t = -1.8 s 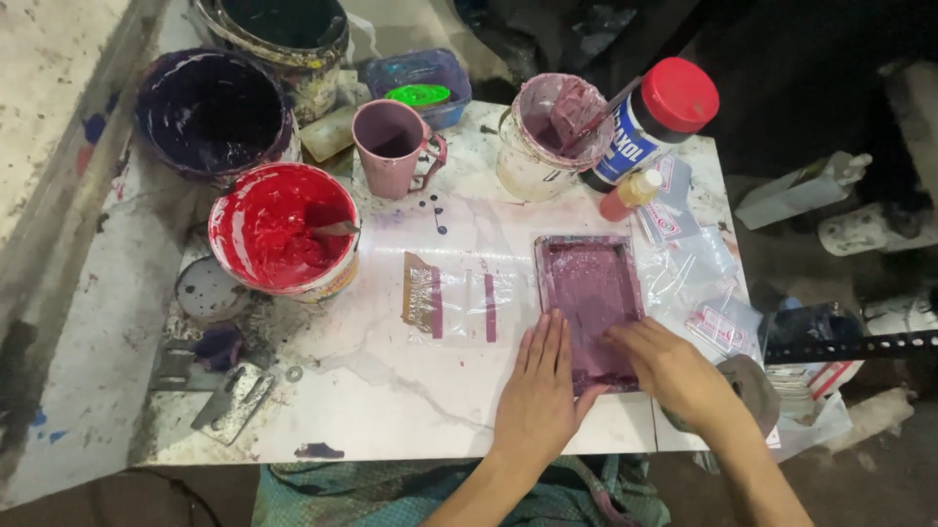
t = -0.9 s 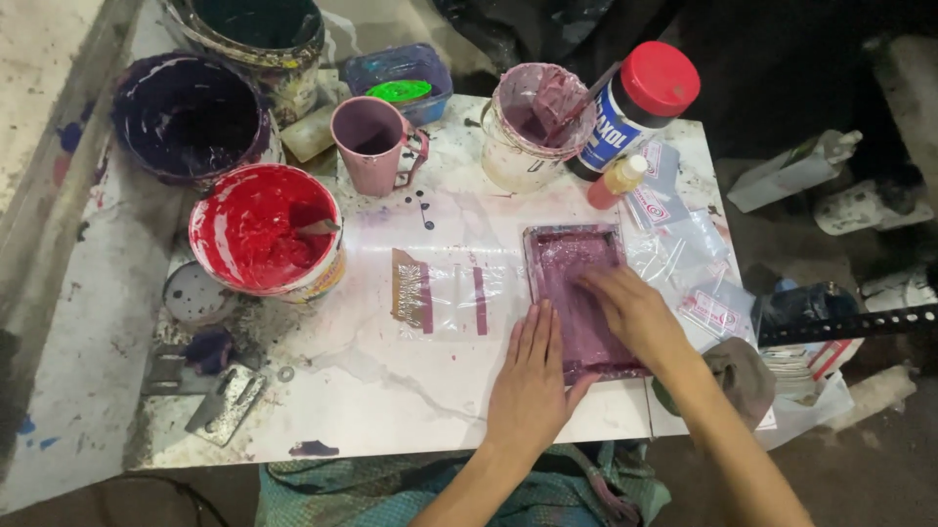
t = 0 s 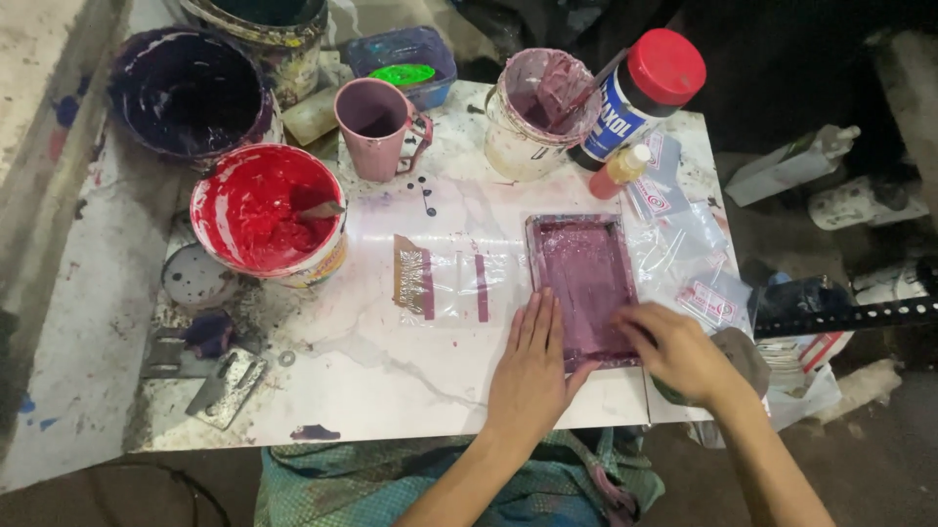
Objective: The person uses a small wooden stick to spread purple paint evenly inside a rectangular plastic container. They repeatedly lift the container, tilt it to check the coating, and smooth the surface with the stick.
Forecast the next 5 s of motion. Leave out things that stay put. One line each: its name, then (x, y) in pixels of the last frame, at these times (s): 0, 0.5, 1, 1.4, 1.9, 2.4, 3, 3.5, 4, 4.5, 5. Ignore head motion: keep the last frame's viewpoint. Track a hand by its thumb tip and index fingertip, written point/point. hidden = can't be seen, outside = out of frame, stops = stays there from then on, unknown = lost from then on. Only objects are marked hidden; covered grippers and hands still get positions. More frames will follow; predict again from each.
small orange squeegee stick: (616, 321) (593, 331) (585, 334) (580, 272) (593, 258) (625, 276) (601, 251) (612, 255) (615, 252) (604, 217) (643, 223)
left hand: (602, 362)/(557, 300) (601, 362)/(565, 294) (600, 363)/(549, 292) (605, 364)/(549, 294) (603, 365)/(547, 291) (602, 364)/(548, 293) (603, 366)/(547, 292) (607, 365)/(551, 291) (608, 364)/(551, 292) (608, 366)/(552, 292) (479, 320)/(484, 276)
right hand: (624, 332)/(612, 318) (608, 340)/(594, 327) (590, 345)/(581, 334) (573, 283)/(560, 268) (597, 270)/(586, 259) (631, 286)/(627, 274) (608, 259)/(606, 243) (619, 265)/(618, 247) (616, 256)/(613, 243) (624, 230)/(585, 189) (550, 350)/(649, 287)

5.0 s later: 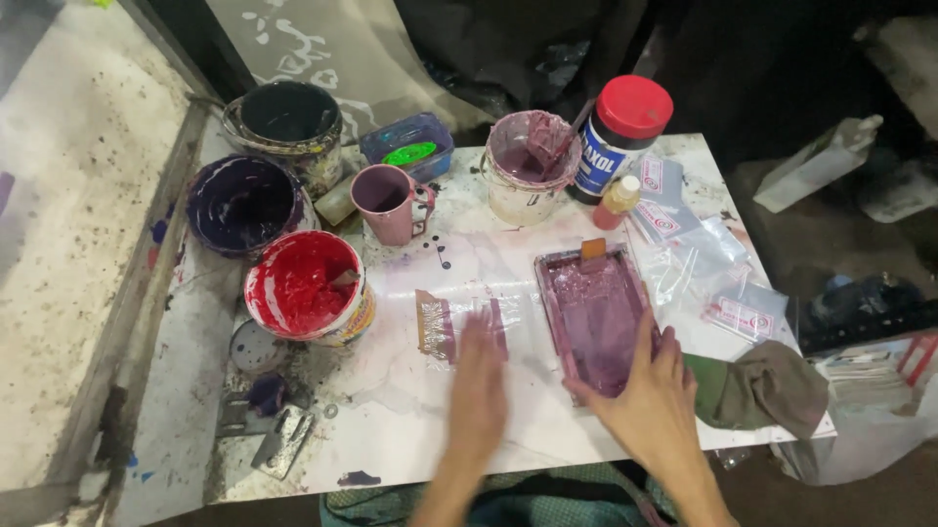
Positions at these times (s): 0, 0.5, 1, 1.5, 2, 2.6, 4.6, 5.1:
pink-stained rectangular printing frame: (601, 321) (600, 320) (615, 311) (656, 252) (521, 145) (528, 154) stops
left hand: (492, 359)/(491, 317) (432, 341)/(421, 297) (417, 350)/(420, 299) (416, 350)/(419, 301) (419, 346)/(416, 305) (434, 327)/(427, 312) unknown
right hand: (565, 381)/(655, 307) (564, 382)/(647, 320) (585, 362)/(663, 308) (611, 319)/(720, 237) (483, 200)/(565, 131) (632, 331)/(637, 314) (648, 318)/(645, 311) (689, 307)/(700, 283)

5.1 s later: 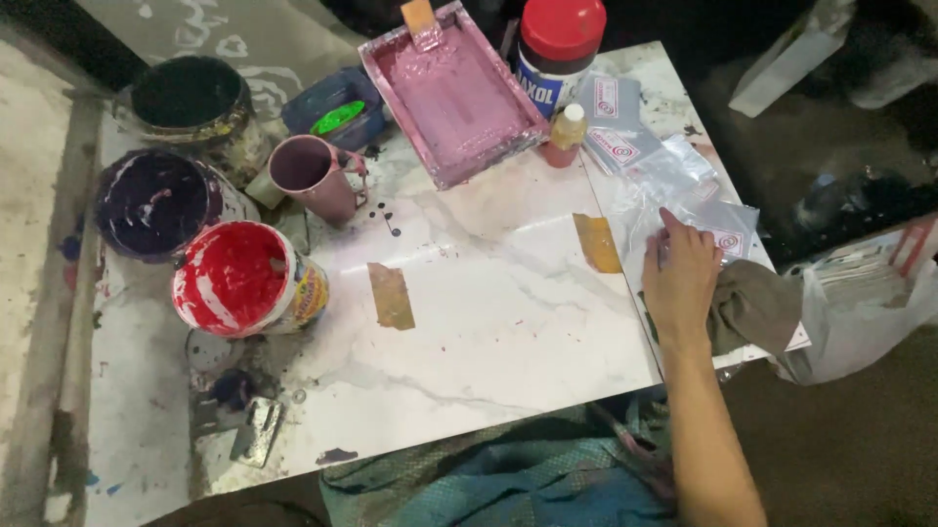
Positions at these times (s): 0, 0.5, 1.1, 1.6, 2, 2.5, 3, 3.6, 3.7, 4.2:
clear unprinted plastic strip: (654, 217) (592, 257) (489, 288) (511, 295) (517, 298) (521, 290) (493, 296) (500, 281) (499, 287) (479, 290)
right hand: (654, 239)/(663, 212) (577, 266)/(585, 234) (432, 325)/(430, 283) (552, 306)/(556, 279) (586, 301)/(589, 284) (645, 271)/(637, 265) (602, 289)/(594, 263) (570, 306)/(581, 262) (562, 310)/(578, 258) (554, 314)/(560, 260)

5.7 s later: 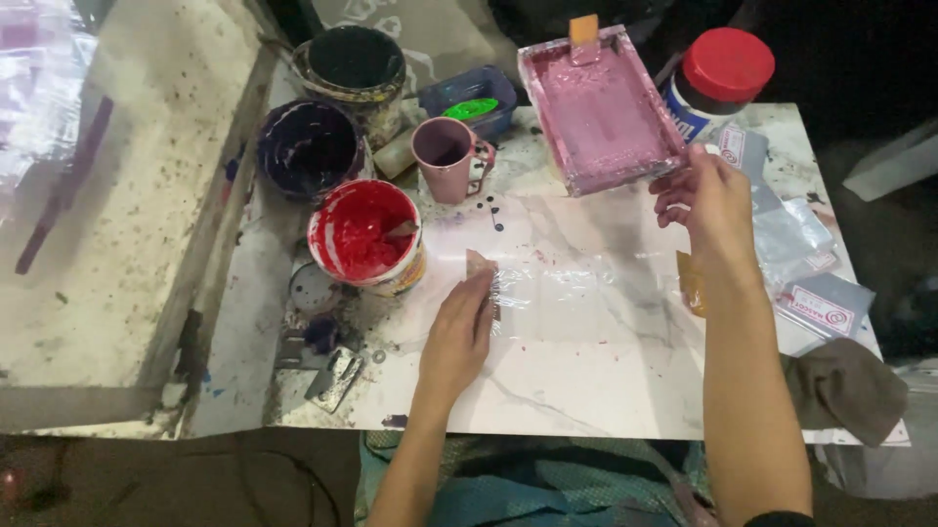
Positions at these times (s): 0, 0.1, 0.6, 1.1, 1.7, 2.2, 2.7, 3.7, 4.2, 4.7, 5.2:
pink-stained rectangular printing frame: (601, 110) (598, 108) (578, 110) (512, 300) (499, 294) (500, 293) (499, 295) (485, 294) (496, 299) stops
small orange squeegee stick: (585, 38) (585, 38) (585, 38) (585, 38) (585, 38) (585, 38) (585, 38) (504, 317) (487, 313) (498, 278) (504, 271)
left hand: (493, 304)/(491, 273) (492, 304)/(491, 273) (469, 297)/(474, 268) (503, 380)/(459, 316) (491, 374)/(445, 310) (493, 375)/(447, 311) (529, 381)/(454, 304) stops
right hand: (701, 146)/(681, 157) (688, 141)/(668, 160) (678, 175)/(669, 210) (585, 357)/(564, 376) (552, 368)/(566, 342) (550, 370)/(566, 342) (549, 269)/(556, 235) (530, 323)/(506, 312) (507, 317)/(488, 311) (514, 293)/(501, 288) (522, 280)/(505, 275)

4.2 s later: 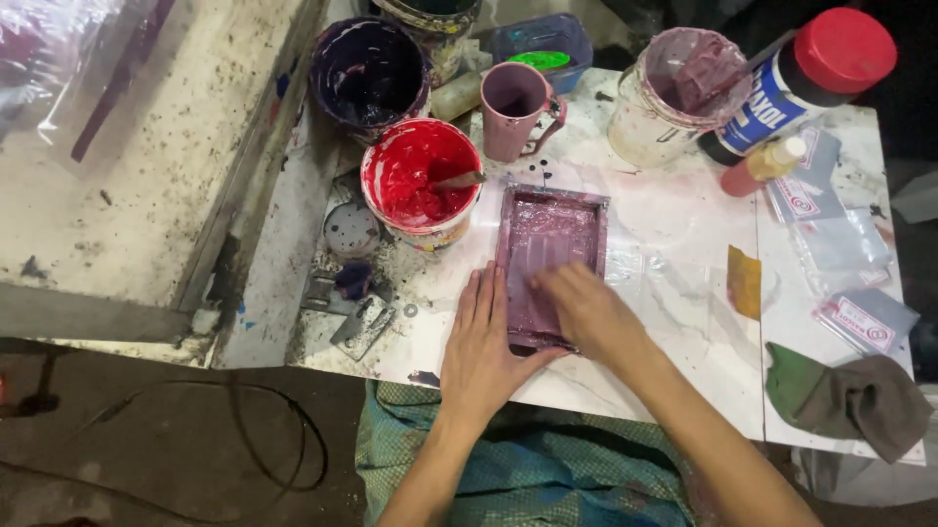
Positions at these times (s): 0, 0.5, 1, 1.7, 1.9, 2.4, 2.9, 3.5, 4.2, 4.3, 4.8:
small orange squeegee stick: (536, 283) (549, 248) (556, 241) (568, 286) (562, 277) (553, 297) (539, 303) (571, 217) (574, 227) (576, 224) (591, 190)
right hand: (553, 289)/(533, 280) (561, 266)/(546, 259) (570, 253)/(553, 246) (580, 298)/(561, 283) (573, 275)/(557, 266) (560, 292)/(545, 289) (545, 298)/(532, 295) (567, 225)/(562, 213) (579, 238)/(573, 220) (579, 234)/(571, 217) (643, 211)/(643, 169)

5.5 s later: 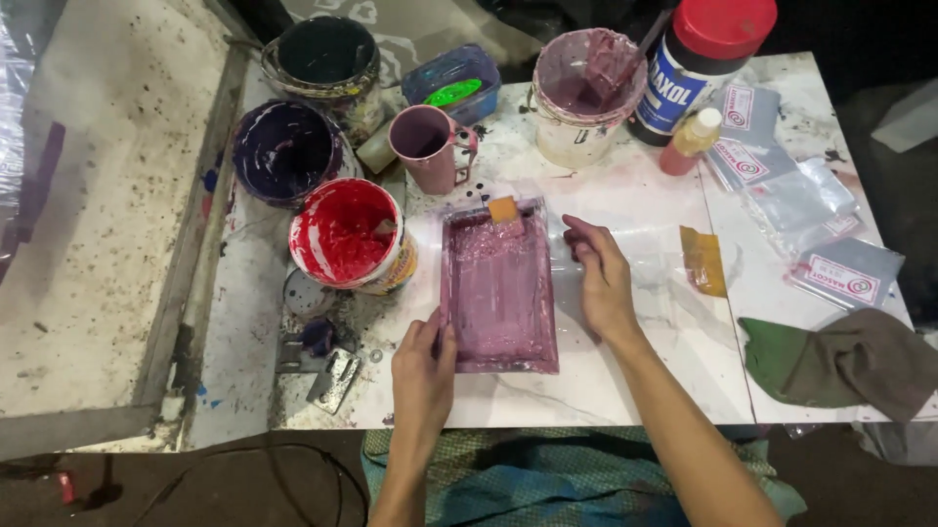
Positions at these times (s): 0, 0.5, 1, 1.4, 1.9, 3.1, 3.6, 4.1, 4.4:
pink-stained rectangular printing frame: (498, 288) (472, 274) (537, 296) (565, 302) (562, 298) (555, 301) (548, 299) stops
small orange squeegee stick: (504, 215) (504, 215) (504, 215) (504, 215) (504, 215) (555, 232) (535, 289) (533, 273) (533, 303)
left hand: (452, 331)/(445, 307) (423, 319)/(421, 307) (487, 342)/(479, 318) (518, 349)/(504, 319) (523, 343)/(505, 313) (588, 379)/(503, 308) (583, 379)/(498, 308) stops
right hand: (586, 246)/(566, 220) (612, 233)/(589, 206) (640, 302)/(613, 275) (662, 327)/(646, 293) (622, 330)/(622, 300) (564, 241)/(562, 222) (575, 307)/(553, 283) (577, 300)/(560, 275) (580, 313)/(568, 295)

